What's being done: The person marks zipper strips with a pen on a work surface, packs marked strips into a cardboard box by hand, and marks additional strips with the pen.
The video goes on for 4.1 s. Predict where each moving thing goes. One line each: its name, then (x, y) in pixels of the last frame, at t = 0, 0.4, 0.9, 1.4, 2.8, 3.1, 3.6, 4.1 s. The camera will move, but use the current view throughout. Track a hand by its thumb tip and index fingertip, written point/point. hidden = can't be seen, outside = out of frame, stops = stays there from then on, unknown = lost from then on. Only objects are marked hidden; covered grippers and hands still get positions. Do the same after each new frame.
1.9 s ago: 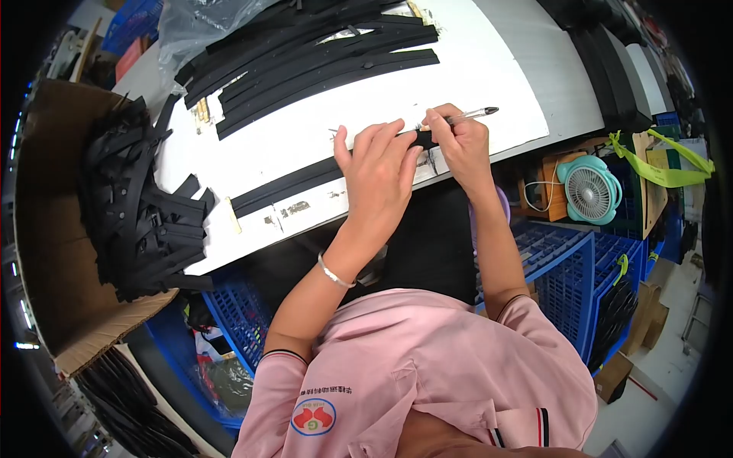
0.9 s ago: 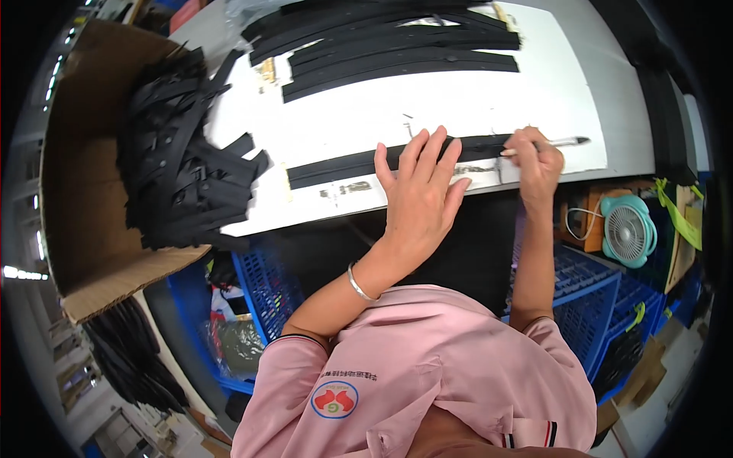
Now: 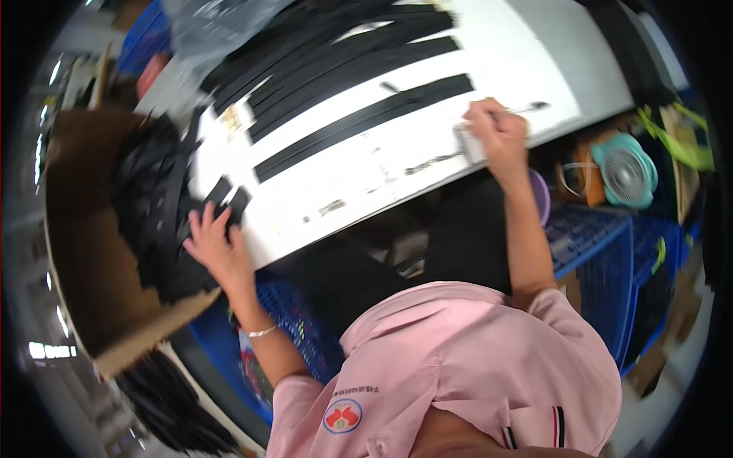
clear pen with black tip: (506, 112) (515, 124) (468, 192) (500, 177) (331, 180) (330, 183) (409, 135) (402, 140)
black zipper strip: hidden (276, 187) (345, 175) (372, 164) (356, 170) (360, 171) (363, 168) (367, 167)
left hand: (231, 226)/(227, 211) (367, 179)/(365, 171) (410, 192)/(391, 148) (334, 226)/(296, 200) (330, 227)/(290, 204) (331, 226)/(291, 204) (330, 227)/(292, 203) (388, 206)/(362, 175)
right hand: (471, 108)/(467, 115) (473, 100)/(468, 93) (451, 161)/(453, 136) (492, 138)/(491, 119) (301, 194)/(309, 194) (303, 197)/(309, 196) (374, 138)/(383, 151) (369, 141)/(379, 151)

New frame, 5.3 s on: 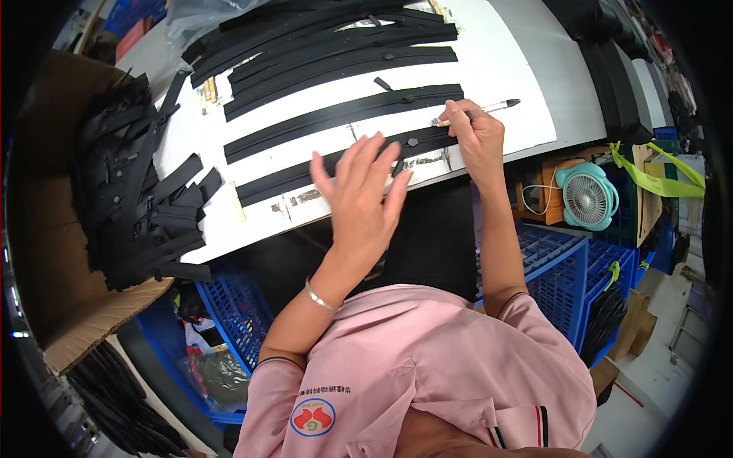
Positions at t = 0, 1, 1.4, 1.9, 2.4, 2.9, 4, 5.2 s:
clear pen with black tip: (479, 111) (465, 117) (505, 125) (501, 117) (499, 114) (468, 180) (479, 178) (303, 167)
black zipper strip: (349, 160) (353, 157) (355, 143) (338, 102) stops
black zipper strip: hidden (148, 150) (148, 150) (148, 150) (156, 161) (336, 168) (344, 159) (334, 163)
left hand: (402, 175)/(394, 149) (427, 147)/(425, 138) (417, 162)/(403, 127) (197, 127)/(184, 109) (149, 156)/(144, 140) (362, 168)/(365, 147) (295, 221)/(264, 195) (298, 220)/(264, 198)
right hand: (448, 106)/(442, 119) (442, 122)/(444, 134) (476, 111)/(463, 118) (471, 103)/(458, 112) (469, 101)/(457, 105) (448, 149)/(458, 128) (464, 145)/(465, 125) (273, 183)/(281, 186)

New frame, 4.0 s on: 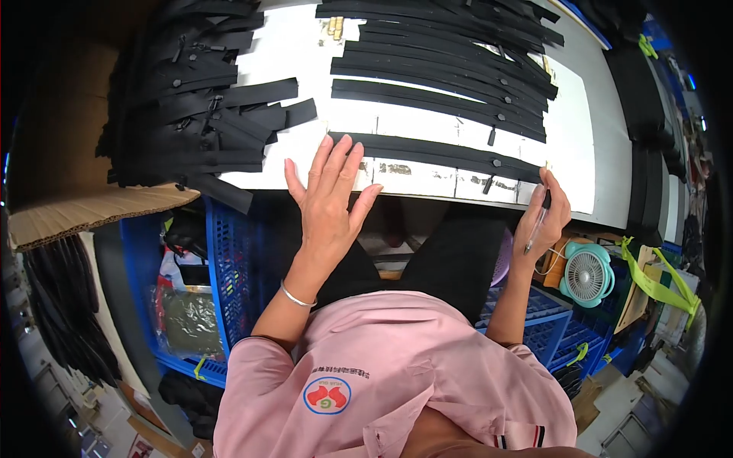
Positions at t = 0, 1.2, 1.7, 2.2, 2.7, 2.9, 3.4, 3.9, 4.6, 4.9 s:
clear pen with black tip: (539, 218) (417, 141) (495, 156) (496, 150) (494, 152) (498, 155) (506, 161) (559, 166) (554, 168) (545, 163)
left hand: (374, 187)/(359, 149) (378, 188)/(358, 151) (378, 187)/(359, 150) (375, 186)/(360, 150) (439, 187)/(439, 158) (438, 187)/(439, 158) (438, 187)/(441, 159) (470, 186)/(474, 165) (509, 174)/(512, 168) (509, 175)/(511, 168)
right hand: (537, 187)/(546, 172) (378, 141)/(379, 147) (456, 138)/(448, 141) (469, 134)/(467, 145) (468, 135)/(465, 145) (470, 141)/(465, 151) (475, 151)/(472, 161) (541, 149)/(529, 155) (534, 153)/(527, 163) (527, 157)/(524, 167)

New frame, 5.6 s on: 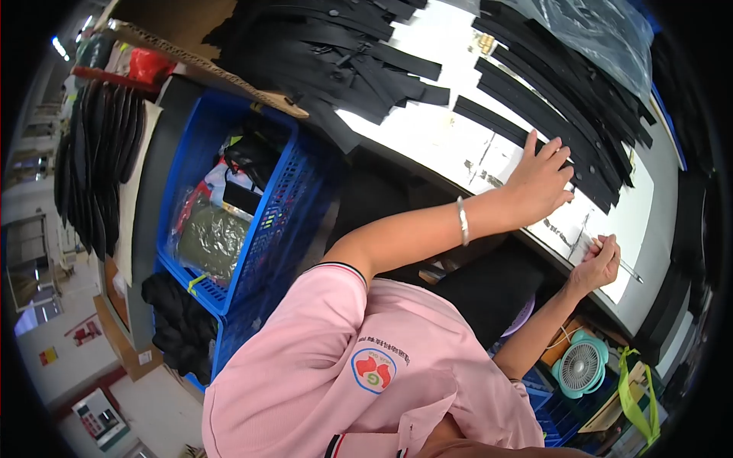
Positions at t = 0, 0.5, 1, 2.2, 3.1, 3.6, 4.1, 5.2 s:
clear pen with black tip: (616, 259) (615, 257) (616, 253) (548, 273) (579, 286) (537, 174) (522, 168) (577, 212)
black zipper strip: hidden hidden hidden (505, 164) (532, 191) (535, 184) (530, 182) (533, 188)
left hand: (567, 197)/(569, 172) (289, 184)/(290, 180) (335, 177)/(337, 169) (546, 239)/(566, 208) (466, 187)/(475, 144) stops
right hand: (613, 237)/(603, 237) (612, 233)/(601, 232) (612, 232)/(601, 231) (548, 242)/(572, 229) (587, 260)/(600, 249) (506, 151)/(502, 147) (494, 146)/(495, 148) (556, 184)/(545, 188)

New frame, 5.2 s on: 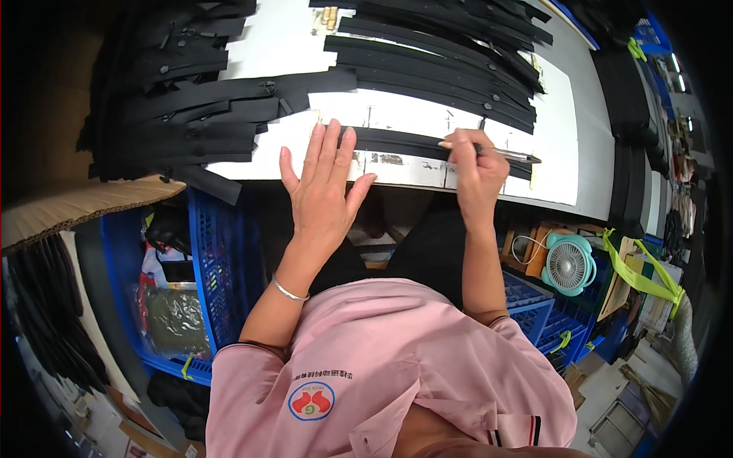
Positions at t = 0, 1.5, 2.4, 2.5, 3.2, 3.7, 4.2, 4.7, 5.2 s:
clear pen with black tip: (493, 151) (477, 150) (538, 165) (537, 165) (534, 171) (547, 178) (548, 179) (546, 175) (541, 175)
black zipper strip: (433, 147) (432, 152) (438, 153) (435, 152) (430, 154) (434, 154) (438, 71) stops
black zipper strip: (240, 92) (240, 92) (240, 92) (240, 92) (240, 92) (240, 92) (240, 92) (230, 89) (354, 110)
left hand: (367, 176)/(352, 132) (435, 185)/(436, 151) (507, 171)/(509, 157) (508, 168)/(509, 158) (501, 168)/(503, 160) (490, 184)/(501, 157) (490, 102)/(487, 78) (312, 82)/(312, 62) (440, 112)/(435, 108)
right hand: (457, 133)/(447, 141) (451, 144)/(451, 155) (521, 150)/(513, 153) (521, 149)/(512, 153) (517, 159)/(512, 167) (526, 161)/(518, 169) (529, 159)/(520, 162) (526, 157)/(518, 156) (536, 154)/(532, 149)

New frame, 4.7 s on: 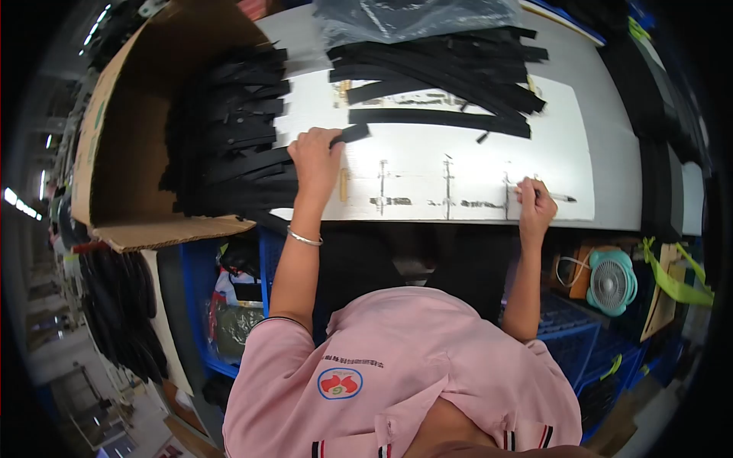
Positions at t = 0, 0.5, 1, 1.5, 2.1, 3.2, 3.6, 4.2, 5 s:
clear pen with black tip: (547, 195) (538, 196) (528, 234) (525, 235) (426, 176) (411, 183) (486, 183) (474, 181) (470, 183)
black zipper strip: (281, 156) (365, 167) (451, 182) (440, 185) (434, 186) (431, 188) (432, 186) stops
left hand: (338, 147)/(336, 131) (434, 158)/(432, 155) (460, 191)/(462, 167) (386, 210)/(371, 181) (387, 214)/(371, 182) (388, 213)/(371, 183) (387, 212)/(372, 182) (413, 210)/(407, 182) (436, 194)/(435, 189)
right hand: (525, 181)/(520, 182) (529, 177)/(527, 173) (525, 209)/(536, 193) (525, 209)/(533, 193) (395, 171)/(395, 171) (381, 184)/(384, 187) (459, 168)/(456, 173) (452, 169)/(454, 177) (449, 178)/(453, 190)

